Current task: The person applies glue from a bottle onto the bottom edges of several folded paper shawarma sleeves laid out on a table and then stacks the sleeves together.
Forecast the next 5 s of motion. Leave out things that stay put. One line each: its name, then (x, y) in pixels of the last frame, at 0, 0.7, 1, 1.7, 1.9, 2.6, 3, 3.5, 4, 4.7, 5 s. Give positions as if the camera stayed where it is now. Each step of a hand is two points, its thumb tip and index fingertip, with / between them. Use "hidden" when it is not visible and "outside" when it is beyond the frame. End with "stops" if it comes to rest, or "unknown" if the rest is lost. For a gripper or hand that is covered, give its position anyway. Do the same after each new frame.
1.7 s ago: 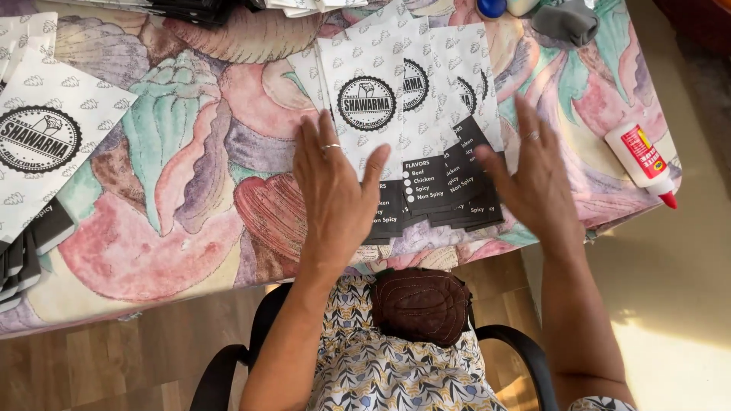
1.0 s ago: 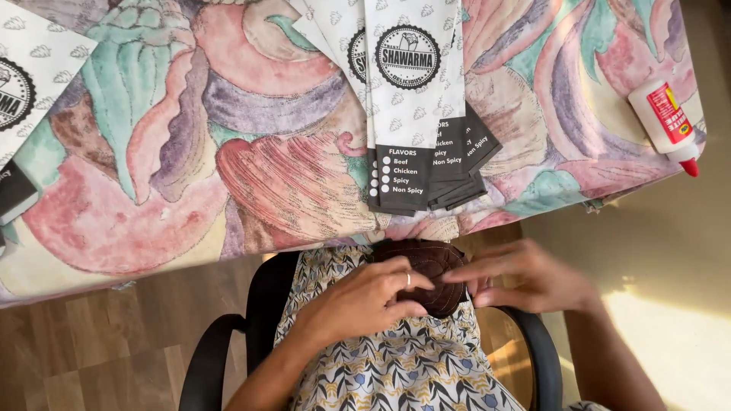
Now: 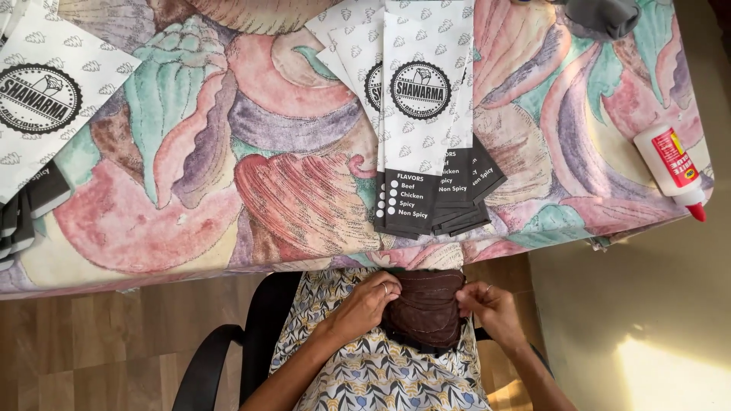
bunch of folded shawarma sleeves: (420, 123) (420, 123) (420, 123) (420, 123) (420, 123) (421, 117) (420, 126) (399, 149) (419, 139) (364, 125) (370, 145)
left hand: (392, 296)/(398, 295) (433, 326)/(402, 303) (408, 295)/(414, 287) (401, 295)/(412, 290) (404, 295)/(401, 295) (404, 157)/(366, 131) (427, 180)/(401, 158) (409, 214)/(366, 180) (392, 211)/(372, 183) (356, 174)/(321, 190) (353, 180)/(337, 187)
right hand: (459, 297)/(457, 302) (437, 299)/(481, 309) (436, 294)/(469, 302) (437, 308)/(432, 293) (436, 306)/(441, 301) (444, 141)/(476, 111) (440, 150)/(466, 129) (419, 160)/(457, 106) (422, 162)/(445, 98) (448, 113)/(446, 103) (468, 160)/(484, 131)

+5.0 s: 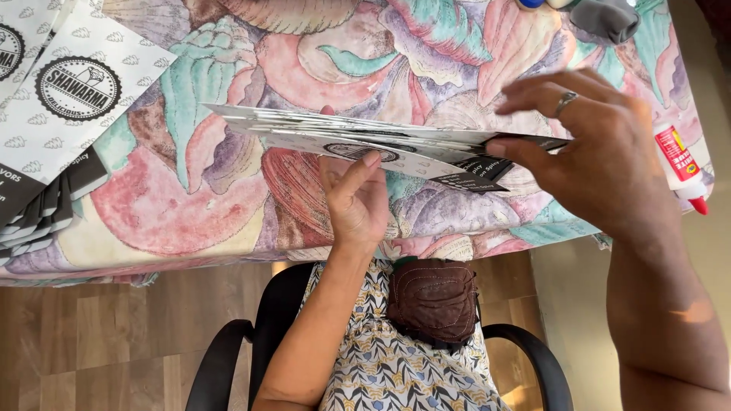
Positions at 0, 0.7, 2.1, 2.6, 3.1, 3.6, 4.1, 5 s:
bunch of folded shawarma sleeves: (383, 143) (390, 137) (388, 150) (371, 155) (370, 161) (375, 185) (368, 184) (358, 199)
left hand: (374, 168)/(358, 175) (373, 168)/(342, 189) (369, 179)/(331, 151) (374, 176)/(339, 116) (292, 178)/(239, 121) (343, 180)/(306, 114) (352, 189)/(309, 113) (341, 182)/(308, 121)
right hand: (486, 144)/(502, 116) (541, 112)/(570, 99) (550, 163)/(579, 148) (518, 209)/(580, 138) (475, 180)/(500, 156) (517, 194)/(531, 145) (515, 155)/(524, 130) (521, 177)/(527, 173)

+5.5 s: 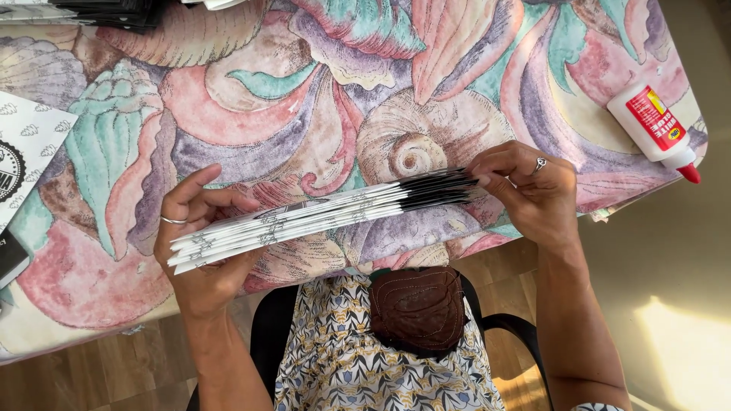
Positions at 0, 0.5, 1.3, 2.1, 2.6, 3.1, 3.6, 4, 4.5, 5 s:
right hand: (475, 174)/(476, 175) (479, 184)/(483, 185) (466, 185)/(487, 173) (473, 185)/(484, 170) (464, 179)/(479, 178) (461, 182)/(465, 162) (463, 175)/(470, 180) (468, 164)/(511, 197) (490, 186)/(473, 141) (437, 204)/(469, 133)

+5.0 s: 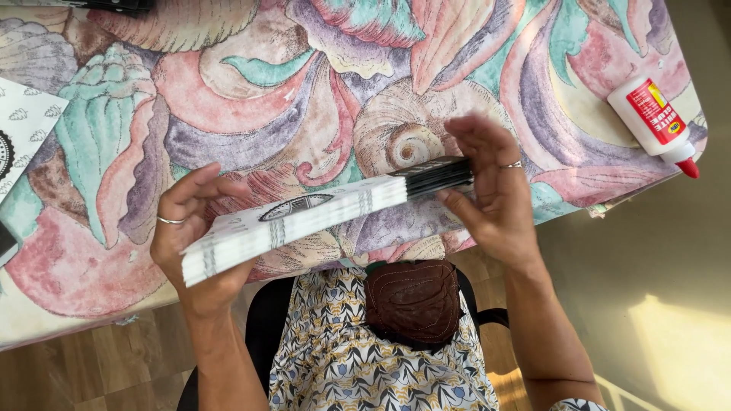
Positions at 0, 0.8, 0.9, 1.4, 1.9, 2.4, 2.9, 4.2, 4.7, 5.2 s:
bunch of folded shawarma sleeves: (329, 217) (326, 276) (345, 309) (327, 319) (308, 331) (269, 339) (267, 304) hidden hidden hidden
pile of unfolded shawarma sleeves: (6, 242) (6, 242) (6, 242) (6, 242) (6, 242) (6, 242) (6, 242) outside (64, 178) (64, 178)
white and black shawarma sleeve: (14, 135) (14, 135) (14, 135) (14, 135) (14, 135) (14, 135) (14, 135) (191, 147) (317, 128) (361, 86)
white and black shawarma sleeve: hidden hidden hidden hidden hidden hidden hidden outside (189, 124) (226, 126)
left hand: (271, 231)/(213, 169) (226, 336)/(176, 215) (197, 407)/(173, 256) outside/(352, 408) (266, 329)/(284, 327) (263, 330)/(265, 324) (256, 307)/(260, 284) (52, 199)/outside (236, 190)/(189, 152) (357, 226)/(358, 211)
right hand: (437, 194)/(471, 122) (490, 233)/(512, 201) (493, 270)/(520, 192) (396, 407)/(399, 402) (443, 269)/(424, 259) (279, 334)/(282, 325) (294, 281)/(294, 275) unknown

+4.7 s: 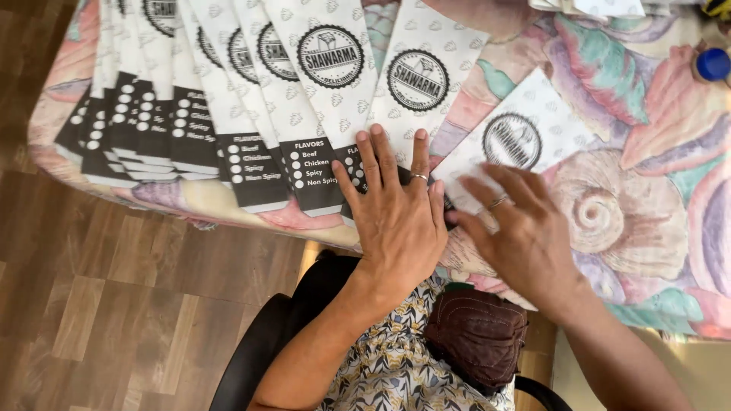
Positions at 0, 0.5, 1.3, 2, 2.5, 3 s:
white and black shawarma sleeve: (499, 156) (569, 142) (595, 160) (592, 164) (669, 177) outside
white and black shawarma sleeve: (409, 103) (439, 120) (439, 120) (439, 120) (435, 114) (553, 153)
left hand: (437, 181)/(416, 130) (519, 262)/(536, 251) (561, 278)/(567, 271) (536, 264)/(557, 258) (407, 214)/(448, 176) (529, 250)/(576, 222)
right hand: (453, 213)/(466, 180) (592, 229)/(592, 222) (579, 283)/(587, 277) (595, 270)/(593, 266) (640, 274)/(643, 257) (670, 271)/(673, 265)

